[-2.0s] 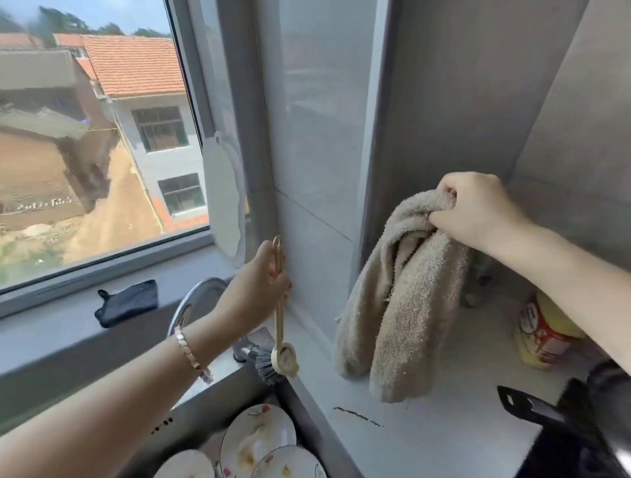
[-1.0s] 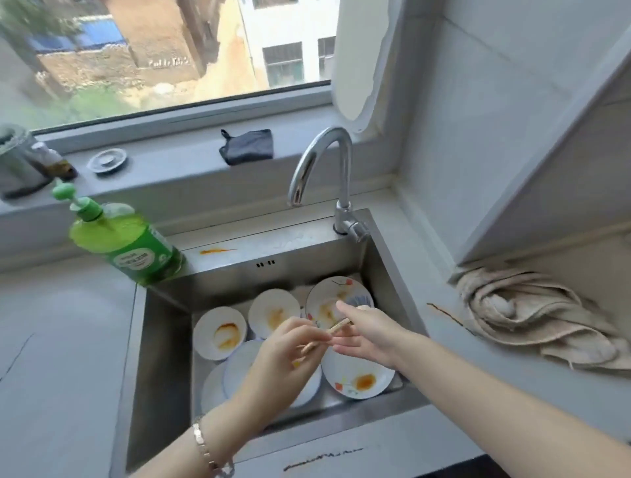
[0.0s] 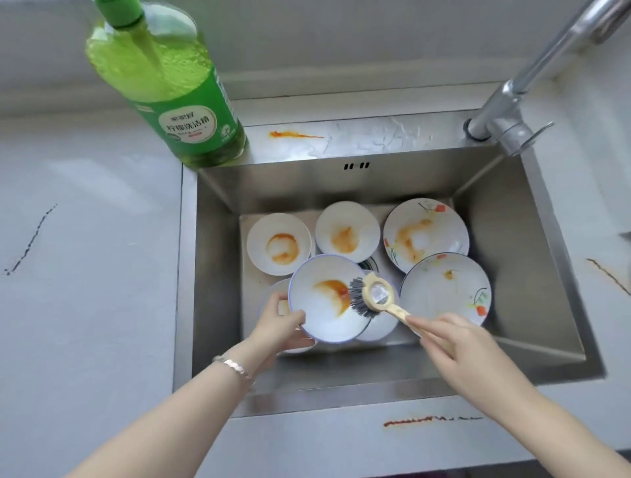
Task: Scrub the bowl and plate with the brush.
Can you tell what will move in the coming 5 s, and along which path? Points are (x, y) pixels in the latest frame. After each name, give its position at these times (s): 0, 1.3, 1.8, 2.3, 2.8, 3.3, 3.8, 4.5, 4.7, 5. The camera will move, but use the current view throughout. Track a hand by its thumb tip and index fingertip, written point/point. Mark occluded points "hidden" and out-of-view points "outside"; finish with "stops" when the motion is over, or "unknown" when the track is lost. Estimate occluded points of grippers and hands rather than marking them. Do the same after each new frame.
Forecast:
cream dish brush with gray bristles: (397, 311) (424, 345) (431, 293) (391, 336) (381, 366) (424, 367) (384, 399) (421, 347) (398, 380) (396, 374)
white bowl with blue rim: (330, 299) (377, 282) (390, 306) (383, 316) (358, 305) (343, 323) (355, 336) (355, 353) (349, 338) (348, 323)
left hand: (301, 319)/(300, 299) (360, 345)/(333, 244) (370, 370)/(338, 254) (353, 370)/(346, 262) (334, 343)/(316, 245) (301, 355)/(303, 260) (315, 369)/(322, 280) (319, 372)/(325, 293) (316, 361)/(323, 282) (309, 343)/(309, 267)
right hand: (421, 332)/(397, 310) (458, 350)/(406, 320) (465, 313)/(416, 285) (427, 358)/(376, 326) (420, 379)/(370, 360) (465, 373)/(419, 370) (426, 406)/(363, 394) (458, 347)/(397, 316) (442, 392)/(373, 355) (445, 381)/(380, 346)

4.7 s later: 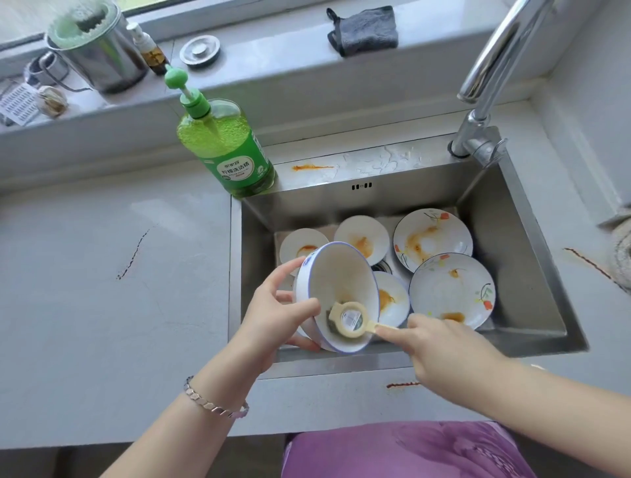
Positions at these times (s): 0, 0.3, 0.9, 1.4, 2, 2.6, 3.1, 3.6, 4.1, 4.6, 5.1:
cream dish brush with gray bristles: (373, 326) (371, 322) (380, 263) (421, 215) (363, 305) (359, 317) (344, 321) (349, 335) (364, 316) (396, 300) (391, 279)
white bowl with blue rim: (337, 297) (337, 288) (367, 334) (366, 250) (330, 267) (314, 272) (322, 275) (330, 290) (333, 283) (334, 295) (359, 341)
left hand: (315, 309)/(317, 260) (310, 299)/(310, 252) (344, 300)/(354, 281) (373, 301)/(326, 249) (305, 260)/(299, 223) (287, 260)/(287, 227) (298, 263)/(301, 237) (311, 272)/(314, 243) (311, 263)/(316, 237) (315, 268)/(315, 258) (353, 294)/(369, 283)
right hand: (403, 333)/(356, 310) (405, 326)/(360, 304) (391, 294)/(385, 270) (400, 271)/(411, 245) (376, 308)/(348, 291) (376, 316)/(348, 313) (359, 323)/(331, 319) (373, 339)/(338, 324) (389, 322)/(351, 302) (438, 332)/(399, 306) (392, 304)/(384, 269)

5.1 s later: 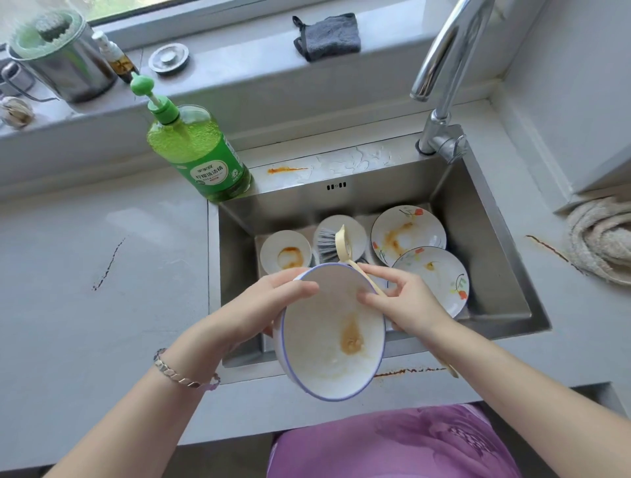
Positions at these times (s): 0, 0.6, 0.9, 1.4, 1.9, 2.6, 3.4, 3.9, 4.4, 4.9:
cream dish brush with gray bristles: (360, 271) (378, 254) (350, 280) (332, 329) (345, 317) (346, 270) (369, 293) (400, 327) (387, 281) (378, 257)
white bowl with blue rim: (330, 331) (317, 281) (296, 276) (306, 293) (298, 292) (322, 300) (292, 307) (332, 312) (344, 291) (333, 308)
left hand: (319, 285)/(336, 275) (310, 303)/(262, 257) (264, 271)/(257, 235) (284, 287)/(285, 237) (273, 282)/(279, 235) (283, 285)/(304, 262) (254, 299)/(271, 270) (302, 305)/(310, 287) (350, 321)/(351, 317) (330, 328)/(333, 300)
right hand: (361, 295)/(354, 262) (357, 268)/(371, 233) (369, 293)/(344, 272) (348, 333)/(323, 327) (356, 322)/(330, 316) (382, 283)/(349, 271) (387, 304)/(366, 288) (379, 298)/(365, 297) (368, 276)/(376, 265) (390, 265)/(367, 242)

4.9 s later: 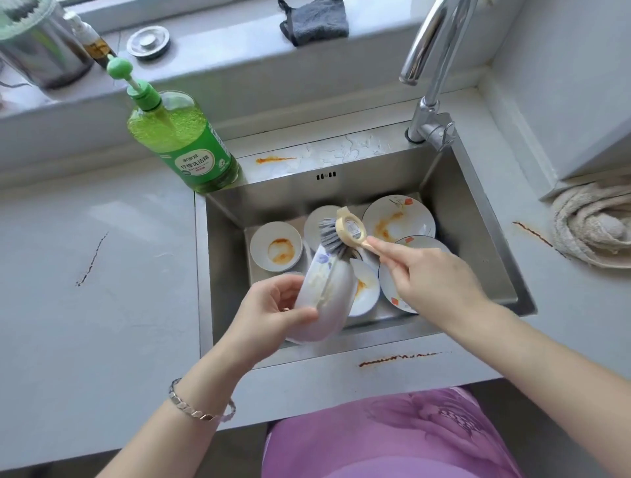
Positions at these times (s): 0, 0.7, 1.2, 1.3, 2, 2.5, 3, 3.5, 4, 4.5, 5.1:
cream dish brush with gray bristles: (369, 244) (350, 269) (361, 255) (378, 243) (365, 257) (375, 235) (360, 278) (354, 290) (374, 265) (361, 270) (367, 252)
white bowl with blue rim: (324, 296) (285, 282) (290, 291) (302, 294) (333, 309) (317, 292) (299, 287) (300, 298) (303, 292) (278, 282) (283, 274)
left hand: (321, 316)/(324, 288) (280, 311)/(277, 280) (282, 330)/(285, 297) (285, 343)/(288, 307) (295, 338)/(305, 314) (322, 298)/(310, 288) (295, 306)/(293, 292) (293, 314)/(296, 298) (292, 317)/(295, 295) (275, 308)/(276, 279) (269, 309)/(274, 268)
right hand: (380, 252)/(357, 230) (368, 280)/(345, 253) (369, 266)/(351, 240) (375, 264)/(375, 226) (364, 334)/(354, 245) (371, 263)/(370, 217) (375, 293)/(349, 268) (366, 304)/(337, 289) (382, 274)/(357, 257) (372, 281)/(349, 262) (377, 255)/(354, 235)

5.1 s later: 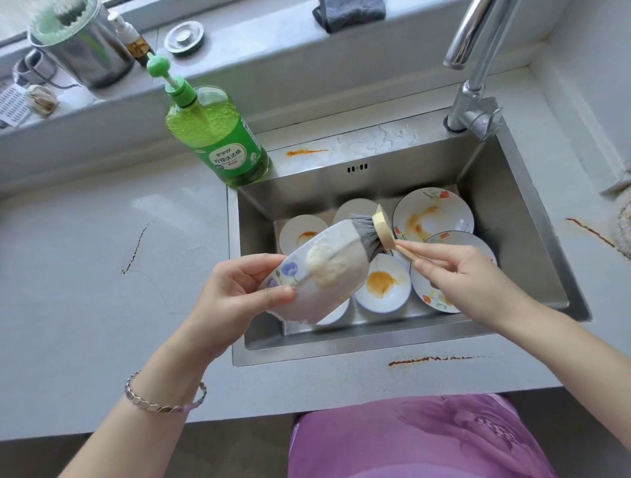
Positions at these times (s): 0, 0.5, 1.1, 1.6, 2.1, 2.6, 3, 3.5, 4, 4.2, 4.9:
cream dish brush with gray bristles: (402, 250) (411, 237) (387, 262) (352, 283) (361, 295) (401, 268) (392, 291) (396, 299) (399, 290) (432, 266) (423, 269)
white bowl with blue rim: (317, 273) (325, 242) (310, 229) (297, 238) (291, 232) (319, 241) (325, 285) (321, 272) (325, 272) (334, 281) (376, 288)
left hand: (303, 308)/(307, 267) (313, 262)/(309, 229) (296, 220)/(297, 213) (300, 234)/(290, 233) (290, 228)/(281, 226) (294, 239)/(292, 235) (311, 278)/(307, 273) (309, 267)/(303, 261) (323, 280)/(312, 270) (324, 309)/(328, 306) (347, 291)/(351, 273)
right hand: (413, 254)/(389, 232) (420, 247)/(401, 229) (396, 270)/(380, 249) (361, 301)/(343, 269) (369, 310)/(351, 280) (404, 282)/(393, 256) (397, 300)/(376, 273) (397, 309)/(378, 282) (403, 300)/(386, 274) (430, 270)/(422, 250) (413, 293)/(399, 256)

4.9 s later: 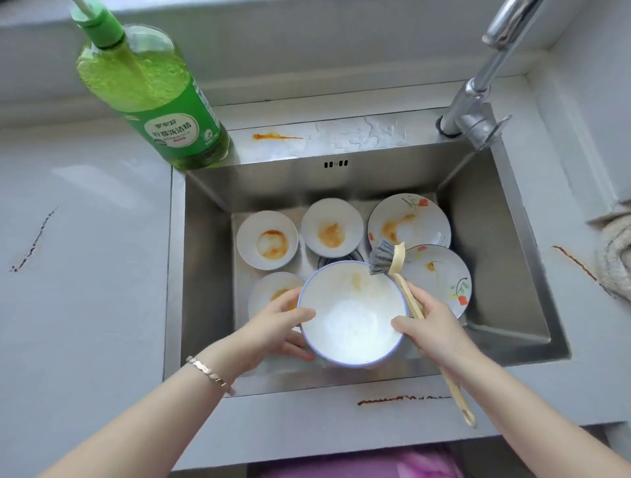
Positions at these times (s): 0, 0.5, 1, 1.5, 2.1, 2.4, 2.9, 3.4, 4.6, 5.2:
cream dish brush with gray bristles: (408, 296) (372, 259) (374, 267) (514, 254) (487, 274) (472, 270) (448, 278) (362, 329) (362, 328) (365, 296)
white bowl with blue rim: (352, 313) (274, 308) (267, 309) (354, 291) (322, 313) (329, 310) hidden hidden hidden hidden
white bowl with blue rim: (353, 299) (353, 299) (347, 298) (455, 276) (436, 304) (418, 303) (369, 311) (325, 289) (315, 316) (313, 304)
left hand: (318, 316)/(323, 292) (239, 320)/(258, 285) (231, 317)/(249, 283) (319, 281)/(339, 261) (294, 307)/(304, 288) (308, 310)/(300, 285) (325, 296)/(331, 267) (294, 256)/(293, 228) (284, 288)/(290, 259) (285, 270)/(295, 244)
right hand: (395, 322)/(381, 277) (367, 273)/(366, 265) (375, 284)/(372, 280) (491, 275)/(494, 267) (471, 300)/(472, 289) (455, 296)/(456, 285) (427, 295)/(424, 281) (384, 336)/(349, 327) (380, 328)/(350, 312) (381, 298)/(356, 288)

